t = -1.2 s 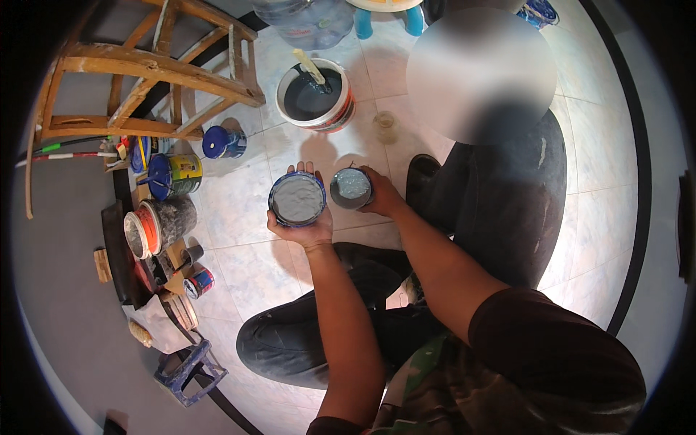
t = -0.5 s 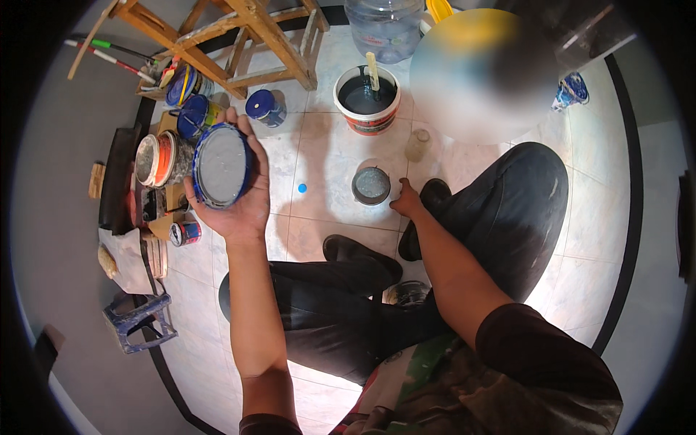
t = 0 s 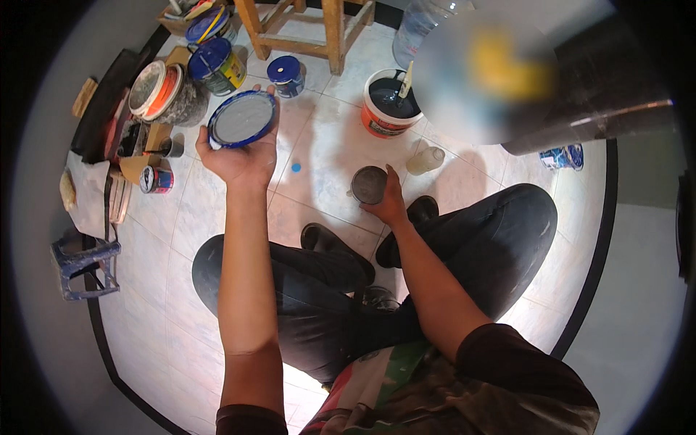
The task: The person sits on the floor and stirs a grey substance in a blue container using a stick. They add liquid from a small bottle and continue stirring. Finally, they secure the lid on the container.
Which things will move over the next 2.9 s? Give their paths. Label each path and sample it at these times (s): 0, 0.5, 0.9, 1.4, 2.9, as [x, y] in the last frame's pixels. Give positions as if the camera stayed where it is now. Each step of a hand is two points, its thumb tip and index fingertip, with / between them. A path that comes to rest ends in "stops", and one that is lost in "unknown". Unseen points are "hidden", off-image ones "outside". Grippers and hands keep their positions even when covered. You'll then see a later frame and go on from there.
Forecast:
round blue lid coated with grey paint: [242, 119] [184, 118] [221, 171] [276, 183] [227, 158]
thin stirring stick: hidden [198, 64] [198, 64] [207, 66] [366, 163]
left hand: [203, 125]/[243, 91] [145, 129]/[178, 90] [197, 178]/[209, 161] [260, 184]/[255, 179] [161, 163]/[144, 135]
right hand: [363, 207]/[388, 164] [349, 179]/[373, 139] [249, 97]/[256, 74] [210, 80]/[218, 80] [388, 168]/[387, 166]

